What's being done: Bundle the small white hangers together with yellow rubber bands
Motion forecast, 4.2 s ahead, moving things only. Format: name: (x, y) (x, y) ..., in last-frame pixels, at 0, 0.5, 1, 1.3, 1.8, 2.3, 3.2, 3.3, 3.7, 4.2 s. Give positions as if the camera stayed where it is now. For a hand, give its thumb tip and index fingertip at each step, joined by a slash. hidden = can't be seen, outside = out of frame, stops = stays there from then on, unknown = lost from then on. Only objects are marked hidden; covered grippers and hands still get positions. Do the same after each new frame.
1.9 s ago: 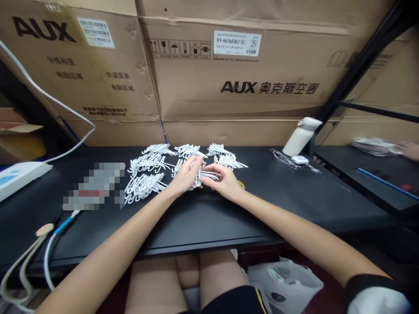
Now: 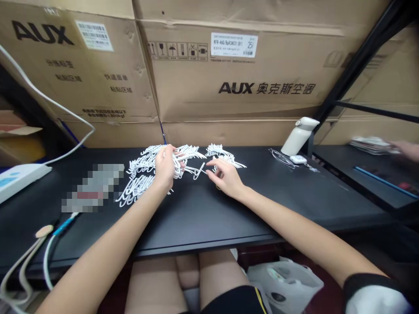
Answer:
bunch of small white hangers: (177, 165) (184, 167) (187, 171) (188, 172) (193, 175) (194, 176) (194, 177) (194, 176) (194, 176) (197, 174)
small white hanger: (200, 171) (209, 162) (208, 162) (205, 167) (202, 169) (200, 171) hidden hidden hidden hidden
left hand: (174, 147)/(177, 151) (183, 150)/(185, 154) (193, 156)/(194, 160) (197, 160)/(197, 163) (196, 162)/(198, 166) (202, 161)/(200, 161) (204, 161)/(202, 167) (204, 161)/(202, 167) (203, 160)/(201, 167) (203, 158)/(206, 166)
right hand: (208, 172)/(205, 167) (215, 170)/(213, 169) (217, 165)/(216, 165) (213, 171)/(212, 171) (210, 174)/(209, 174) (208, 175)/(207, 175) (201, 180)/(200, 185) (200, 180)/(200, 185) (200, 178)/(201, 181) (204, 173)/(206, 177)

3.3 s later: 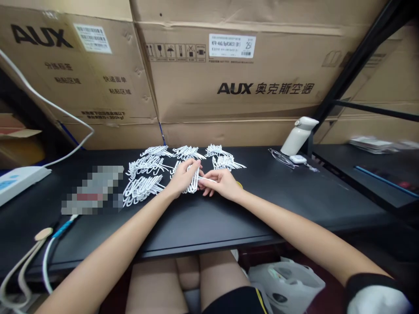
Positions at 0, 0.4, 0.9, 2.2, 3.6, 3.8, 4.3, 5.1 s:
bunch of small white hangers: (193, 177) (193, 177) (196, 175) (180, 162) (195, 173) (195, 173) (189, 166) (191, 177)
left hand: (203, 162)/(201, 168) (203, 161)/(201, 168) (202, 159)/(206, 167) (180, 148)/(184, 152) (204, 165)/(204, 171) (205, 166)/(205, 170) (195, 156)/(197, 161) (199, 166)/(203, 175)
right hand: (200, 181)/(200, 186) (200, 179)/(200, 182) (204, 174)/(205, 178) (213, 169)/(212, 175) (214, 175)/(214, 177) (213, 173)/(215, 175) (215, 161)/(213, 167) (196, 170)/(199, 174)

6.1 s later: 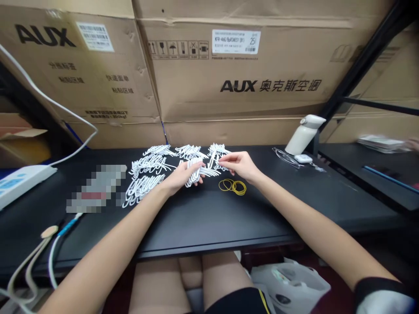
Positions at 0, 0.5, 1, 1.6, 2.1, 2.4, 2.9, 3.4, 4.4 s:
bunch of small white hangers: (196, 173) (197, 174) (198, 173) (183, 159) (179, 157) (181, 158) (183, 160) (186, 161) (186, 162)
small white hanger: (213, 160) (208, 167) (207, 170) hidden hidden hidden hidden hidden hidden
small white hanger: hidden hidden hidden hidden (187, 168) (198, 169) (209, 167) (214, 160) (209, 167)
left hand: (204, 162)/(206, 167) (205, 164)/(207, 169) (209, 167)/(207, 172) (181, 147)/(187, 150) (176, 146)/(181, 149) (178, 147)/(184, 150) (184, 149)/(187, 154) (188, 152)/(191, 155) (191, 151)/(193, 154)
right hand: (219, 164)/(219, 164) (216, 171)/(215, 170) (213, 174)/(214, 172) (208, 159)/(208, 166) (197, 170)/(196, 172) (209, 172)/(208, 174) (219, 172)/(218, 175) (221, 155)/(220, 158) (220, 168)/(220, 171)

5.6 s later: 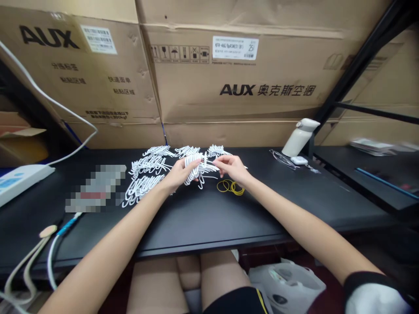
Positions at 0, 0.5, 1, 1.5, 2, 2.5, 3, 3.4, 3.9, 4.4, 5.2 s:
small white hanger: (201, 181) (201, 181) (201, 181) (201, 181) (201, 181) (201, 181) (201, 181) (205, 167) (213, 157) (208, 163) (205, 168)
left hand: (203, 161)/(204, 163) (204, 162)/(204, 165) (204, 163)/(204, 166) (207, 166)/(207, 172) (209, 168)/(208, 173) (210, 177)/(209, 168) (193, 152)/(193, 154) (192, 152)/(192, 154) (202, 161)/(203, 159) (205, 163)/(205, 163) (207, 168)/(206, 169)
right hand: (212, 163)/(215, 166) (211, 165)/(212, 168) (211, 166)/(214, 172) (205, 177)/(208, 176) (205, 178)/(206, 177) (204, 177)/(209, 180) (210, 171)/(209, 171) (212, 169)/(210, 170) (217, 158)/(217, 158) (212, 166)/(211, 167) (210, 170)/(208, 172)

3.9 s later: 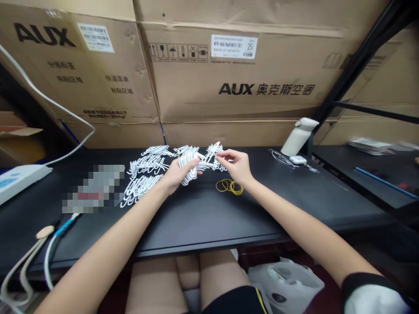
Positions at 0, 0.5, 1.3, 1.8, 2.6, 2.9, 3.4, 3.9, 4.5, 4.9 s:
bunch of small white hangers: (190, 167) (191, 170) (193, 172) (191, 170) (194, 173) stops
small white hanger: (211, 156) (206, 163) (203, 167) (205, 163) hidden hidden hidden hidden hidden hidden
left hand: (201, 160)/(201, 158) (203, 163)/(204, 162) (206, 168)/(205, 169) (203, 164)/(203, 165) (207, 169)/(204, 169) (206, 168)/(205, 169) (206, 168)/(206, 170) (208, 178)/(206, 177) (207, 173)/(207, 175) (205, 167)/(205, 170)
right hand: (216, 157)/(216, 157) (211, 166)/(210, 167) (208, 169)/(207, 171) (210, 165)/(210, 166) (204, 179)/(204, 173) (204, 179)/(205, 177) (204, 178)/(206, 178) (204, 179)/(205, 183) (204, 180)/(205, 180) (218, 159)/(217, 157)

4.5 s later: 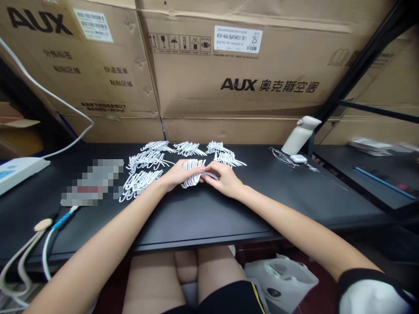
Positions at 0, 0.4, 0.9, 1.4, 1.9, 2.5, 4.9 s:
bunch of small white hangers: (193, 172) (192, 170) (192, 170) (191, 169) (190, 163) (191, 166) (193, 170)
yellow rubber band: hidden (222, 183) (221, 183) (221, 180) (222, 155) (220, 149) (206, 163)
left hand: (207, 169)/(207, 172) (205, 164)/(205, 166) (205, 164)/(204, 166) (204, 162)/(202, 164) (198, 153)/(198, 155) (200, 155)/(201, 157) (200, 154)/(201, 158)
right hand: (204, 176)/(205, 177) (218, 155)/(217, 154) (221, 177)/(219, 179) (222, 174)/(222, 178) (221, 150)/(226, 150) (218, 157)/(225, 148) (209, 164)/(208, 164)

